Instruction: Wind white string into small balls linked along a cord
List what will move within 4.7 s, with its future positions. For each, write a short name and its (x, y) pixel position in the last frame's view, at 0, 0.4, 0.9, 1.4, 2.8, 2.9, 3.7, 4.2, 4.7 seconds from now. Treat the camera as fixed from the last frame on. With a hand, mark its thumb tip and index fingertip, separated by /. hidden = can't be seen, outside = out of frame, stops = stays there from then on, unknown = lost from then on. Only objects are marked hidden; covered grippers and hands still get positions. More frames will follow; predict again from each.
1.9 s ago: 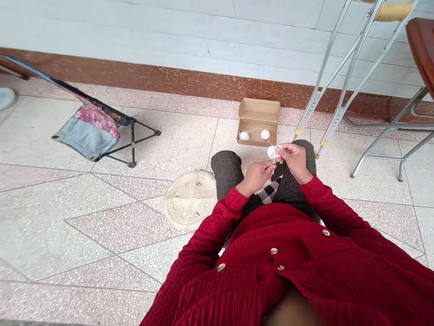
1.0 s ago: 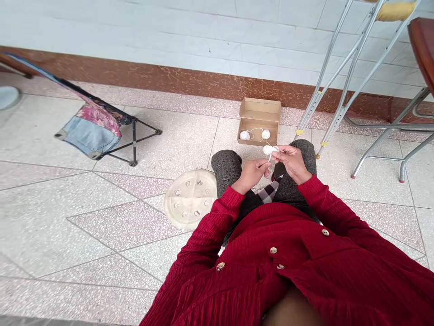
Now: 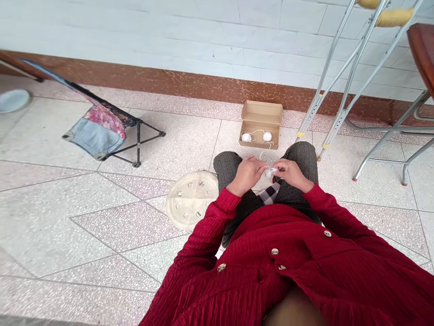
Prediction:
white string ball: (269, 172) (277, 149) (277, 168) (269, 181) (274, 166) (280, 147) (279, 161) (280, 150) (275, 164)
left hand: (268, 167)/(268, 172) (277, 176)/(273, 186) (272, 171)/(269, 181) (269, 169)/(267, 178) (268, 166)/(266, 176) (272, 170)/(270, 180) (271, 172)/(269, 181) (275, 174)/(270, 185) (270, 169)/(269, 179)
right hand: (271, 171)/(272, 170) (280, 153)/(281, 151) (280, 169)/(278, 166) (274, 182)/(274, 177) (278, 168)/(278, 163) (282, 154)/(283, 151) (278, 162)/(282, 161) (283, 154)/(285, 153) (279, 167)/(279, 164)

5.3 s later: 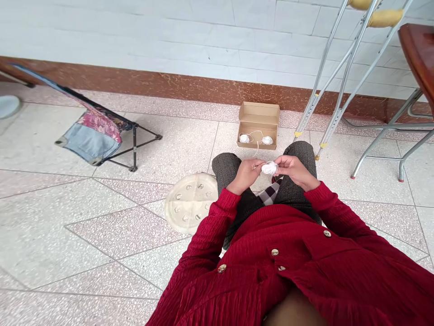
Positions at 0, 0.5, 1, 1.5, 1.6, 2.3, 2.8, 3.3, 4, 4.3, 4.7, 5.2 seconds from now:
white string ball: (269, 168) (268, 169) (266, 169) (268, 168) (272, 160) (272, 166) (266, 179) (276, 157) (273, 157) (268, 182) (277, 154) (268, 183)
left hand: (266, 164)/(265, 173) (265, 164)/(266, 168) (269, 166)/(267, 175) (266, 172)/(266, 180) (267, 174)/(265, 184) (266, 170)/(265, 179) (265, 171)/(264, 175) (270, 178)/(267, 186) (272, 180)/(269, 189) (266, 175)/(265, 180) (269, 175)/(266, 185) (267, 172)/(267, 178)
right hand: (272, 172)/(274, 168) (269, 169)/(273, 167) (268, 173)/(267, 158) (268, 174)/(268, 167) (271, 167)/(272, 160) (270, 174)/(273, 167) (269, 184)/(269, 178) (276, 165)/(277, 159) (274, 165)/(276, 159) (271, 186)/(270, 180) (276, 160)/(279, 156) (270, 189)/(271, 183)

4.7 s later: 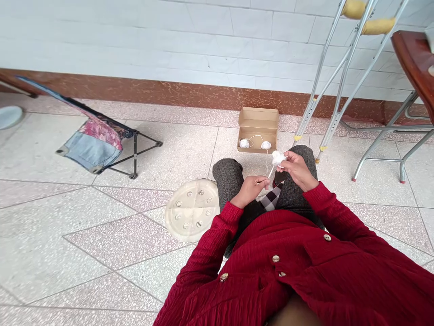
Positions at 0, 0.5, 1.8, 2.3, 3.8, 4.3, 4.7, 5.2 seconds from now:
white string ball: (278, 158) (269, 188) (274, 176) (267, 180) (276, 158) (267, 184) (278, 157) (269, 186)
left hand: (270, 180)/(268, 190) (269, 177)/(269, 183) (268, 178)/(265, 186) (265, 180)/(269, 183) (268, 179)/(266, 188) (266, 172)/(265, 177) (271, 181)/(269, 188) (267, 173)/(265, 178)
right hand: (277, 165)/(280, 160) (272, 194)/(272, 187) (278, 179)/(277, 174) (270, 187)/(264, 171) (275, 164)/(277, 158) (268, 192)/(269, 183) (276, 164)/(280, 160) (270, 191)/(270, 184)

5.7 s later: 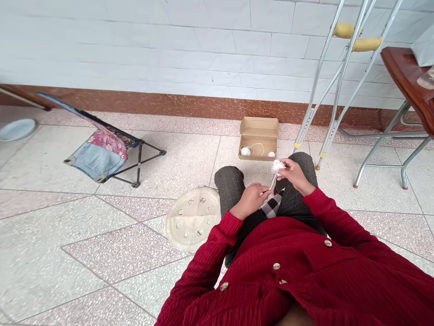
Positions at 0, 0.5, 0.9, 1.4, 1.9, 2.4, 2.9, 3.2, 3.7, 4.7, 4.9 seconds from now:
white string ball: (278, 167) (270, 187) (278, 166) (269, 188) (275, 167) (270, 187) (273, 168) (268, 192) (275, 168) (277, 167) (268, 191)
left hand: (271, 191)/(268, 199) (269, 176)/(269, 182) (274, 191)/(271, 201) (266, 177)/(267, 182) (271, 193)/(268, 202) (266, 175)/(267, 181) (272, 187)/(270, 196) (267, 180)/(267, 186) (271, 183)/(269, 193) (271, 186)/(270, 193) (265, 178)/(265, 184)
right hand: (276, 173)/(276, 165) (269, 196)/(270, 186) (277, 169)/(280, 163) (268, 196)/(269, 186) (274, 172)/(276, 163) (270, 193)/(269, 183) (272, 173)/(273, 165) (269, 197)/(266, 187) (275, 171)/(277, 164) (276, 173)/(277, 164) (273, 194)/(270, 183)

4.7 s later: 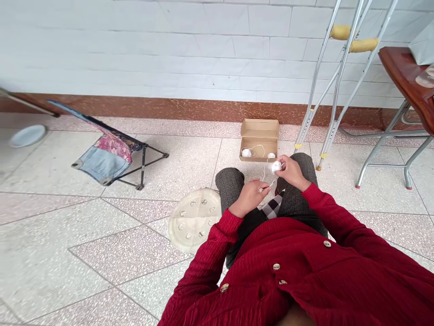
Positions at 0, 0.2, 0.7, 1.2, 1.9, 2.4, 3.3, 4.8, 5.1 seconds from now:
white string ball: (277, 168) (268, 192) (275, 160) (273, 170) (269, 172) (268, 171) (267, 167) (272, 152) (269, 172)
left hand: (271, 187)/(270, 194) (264, 179)/(265, 184) (273, 187)/(271, 195) (268, 177)/(267, 186) (264, 171)/(266, 179) (262, 174)/(262, 181) (260, 173)/(259, 182) (272, 178)/(270, 190) (264, 176)/(265, 181)
right hand: (275, 174)/(276, 165) (273, 194)/(270, 184) (276, 168)/(275, 159) (274, 174)/(273, 163) (271, 179)/(269, 168) (270, 176)/(268, 167) (268, 173)/(269, 164) (273, 158)/(273, 150) (271, 178)/(267, 168)

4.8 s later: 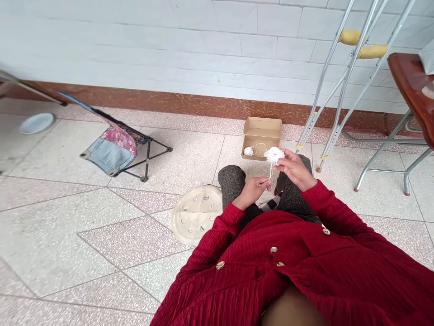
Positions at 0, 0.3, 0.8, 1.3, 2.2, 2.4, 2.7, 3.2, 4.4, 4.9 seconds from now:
white string ball: (274, 156) (270, 174) (275, 163) (268, 187) (269, 184) (270, 181) (277, 162) (280, 152) (275, 153) (269, 176)
left hand: (272, 181)/(270, 192) (265, 178)/(265, 184) (270, 181)/(268, 191) (262, 176)/(263, 181) (263, 174)/(263, 181) (262, 171)/(262, 179) (269, 177)/(267, 187) (269, 182)/(266, 194) (268, 180)/(266, 189) (262, 169)/(263, 175)
right hand: (274, 162)/(275, 154) (272, 181)/(268, 171) (275, 169)/(277, 162) (272, 192)/(268, 182) (272, 190)/(268, 180) (274, 188)/(268, 174) (279, 167)/(273, 154) (279, 157)/(283, 149) (275, 159)/(278, 150) (274, 182)/(268, 168)

